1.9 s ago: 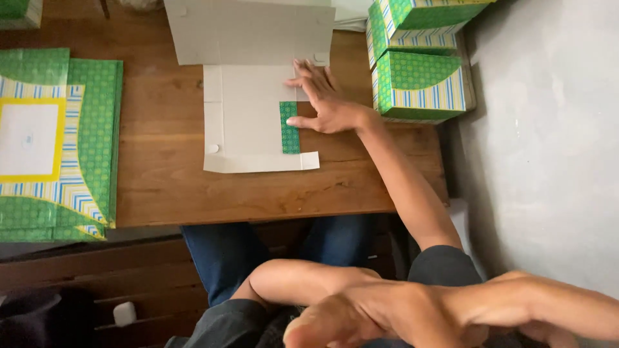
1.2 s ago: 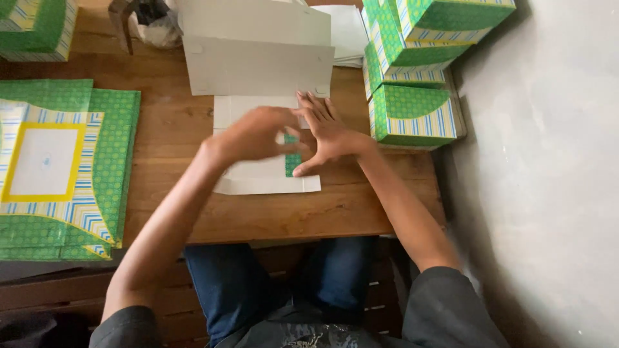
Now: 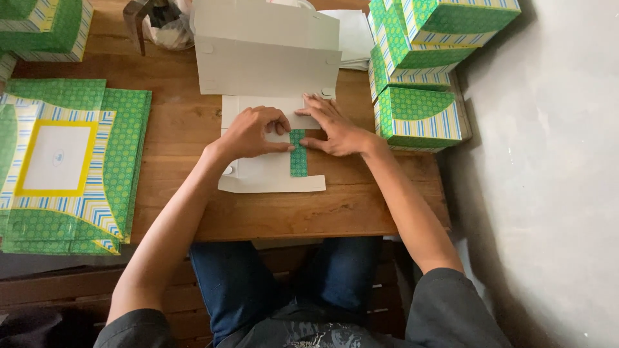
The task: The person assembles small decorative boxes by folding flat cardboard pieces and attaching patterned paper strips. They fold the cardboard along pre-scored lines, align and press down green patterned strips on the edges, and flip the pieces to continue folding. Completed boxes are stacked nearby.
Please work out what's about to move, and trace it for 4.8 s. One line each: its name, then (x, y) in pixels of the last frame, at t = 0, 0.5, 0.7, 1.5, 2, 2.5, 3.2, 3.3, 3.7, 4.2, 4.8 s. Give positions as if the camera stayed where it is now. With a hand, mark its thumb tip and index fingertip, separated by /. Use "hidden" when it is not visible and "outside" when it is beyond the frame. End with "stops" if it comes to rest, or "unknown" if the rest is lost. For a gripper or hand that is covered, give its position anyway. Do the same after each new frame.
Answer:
left hand: (290, 148)/(287, 132) (286, 148)/(285, 130) (242, 128)/(232, 101) (226, 116)/(223, 110) (218, 104)/(213, 107) (215, 106)/(209, 109) (236, 167)/(224, 156) (238, 166)/(225, 156) (241, 160)/(221, 153) (247, 147)/(248, 134) (251, 154)/(251, 135)
right hand: (297, 143)/(297, 115) (298, 178)/(294, 115) (297, 180)/(289, 119) (296, 174)/(261, 146) (297, 174)/(262, 145) (298, 174)/(263, 146) (297, 174)/(265, 146) (296, 173)/(264, 146) (297, 174)/(264, 145) (295, 168)/(265, 141) (293, 159)/(258, 150)

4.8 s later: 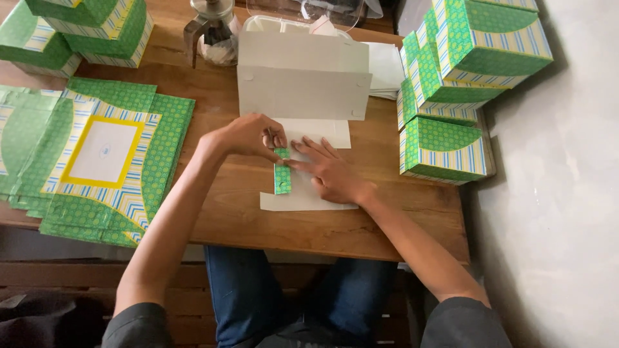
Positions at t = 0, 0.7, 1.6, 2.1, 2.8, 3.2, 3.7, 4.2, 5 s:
left hand: (278, 166)/(279, 149) (280, 165)/(279, 118) (283, 198)/(282, 117) (282, 179)/(282, 118) (282, 163)/(281, 119) (281, 183)/(282, 118) (284, 193)/(282, 117) (285, 201)/(282, 117) (281, 161)/(280, 120)

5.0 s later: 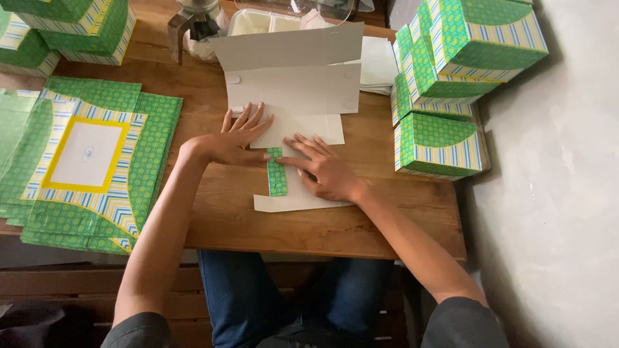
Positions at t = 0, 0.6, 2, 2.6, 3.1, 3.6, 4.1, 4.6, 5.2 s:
green patterned cardboard box blank: (294, 115) (295, 113) (294, 119) (295, 143) (293, 163) (293, 165) (290, 174) (286, 187) (291, 190)
left hand: (274, 160)/(272, 118) (268, 152)/(275, 119) (271, 178)/(271, 165) (245, 92)/(259, 74) (249, 96)/(256, 96) (263, 127)/(244, 105) (246, 116)/(239, 107) (311, 175)/(314, 132) (317, 182)/(309, 127)
right hand: (301, 172)/(278, 162) (301, 172)/(278, 161) (341, 151)/(333, 153) (365, 117)/(350, 131) (355, 123)/(342, 122) (338, 128)/(337, 133) (337, 130)/(331, 126) (333, 145)/(335, 150) (312, 154)/(312, 134)

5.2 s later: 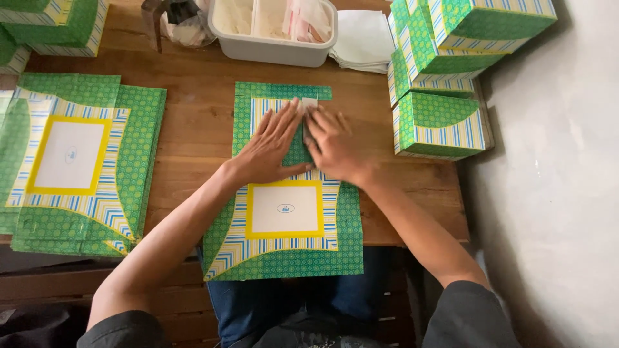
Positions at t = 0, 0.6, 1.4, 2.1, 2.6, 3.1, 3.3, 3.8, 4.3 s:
left hand: (313, 170)/(302, 113) (300, 179)/(307, 120) (316, 186)/(309, 121) (312, 184)/(309, 121) (316, 187)/(310, 121) (313, 184)/(309, 120) (313, 184)/(309, 120) (313, 186)/(310, 121) (260, 152)/(234, 86)
right hand: (307, 141)/(305, 120) (283, 164)/(307, 135) (312, 138)/(313, 111) (309, 154)/(313, 130) (311, 123)/(315, 99) (307, 146)/(311, 131) (304, 153)/(311, 145) (304, 124)/(310, 103) (304, 126)/(308, 103)

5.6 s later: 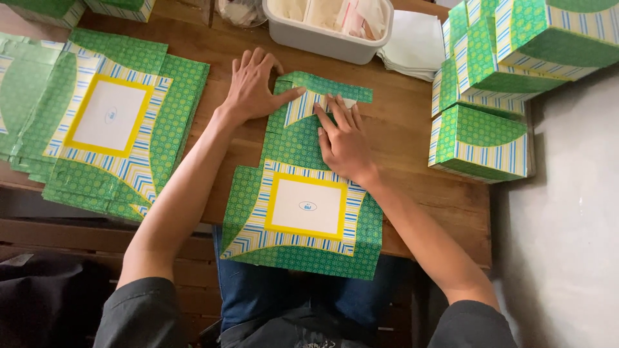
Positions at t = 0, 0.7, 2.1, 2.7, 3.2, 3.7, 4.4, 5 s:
left hand: (303, 92)/(279, 74) (294, 94)/(288, 74) (294, 126)/(302, 76) (301, 89)/(302, 67) (297, 127)/(309, 87) (288, 130)/(308, 89) (295, 92)/(295, 77) (297, 104)/(287, 78)
right hand: (320, 129)/(315, 105) (322, 127)/(325, 104) (306, 141)/(303, 108) stops

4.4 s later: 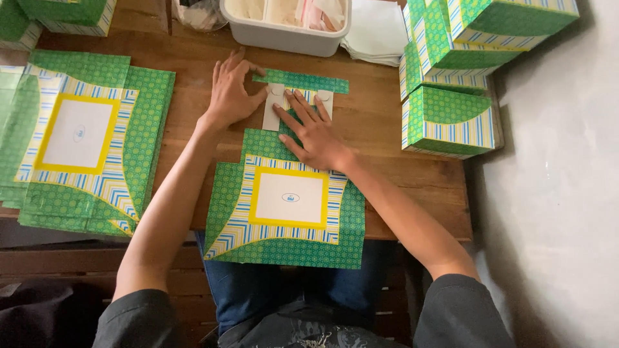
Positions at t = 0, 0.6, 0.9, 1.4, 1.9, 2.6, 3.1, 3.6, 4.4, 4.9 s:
green patterned cardboard box blank: (292, 165) (292, 166) (293, 165) (292, 166) (292, 165) (294, 167) (295, 156) (301, 153) (290, 161) (266, 126)
left hand: (266, 90)/(263, 76) (268, 102)/(256, 77) (266, 121)/(256, 71) (266, 108)/(251, 61) (267, 84)/(251, 54) (289, 133)/(263, 89) (265, 108)/(261, 84) (257, 99)/(271, 79) (279, 109)/(292, 108) (215, 55)/(213, 51)
right hand: (280, 136)/(273, 105) (281, 136)/(273, 105) (280, 136)/(273, 105) (280, 137)/(273, 104) (280, 136)/(272, 105) (313, 120)/(328, 118) (347, 95)/(348, 93) (341, 95)/(331, 89) (324, 114)/(314, 108) (311, 139)/(308, 135)

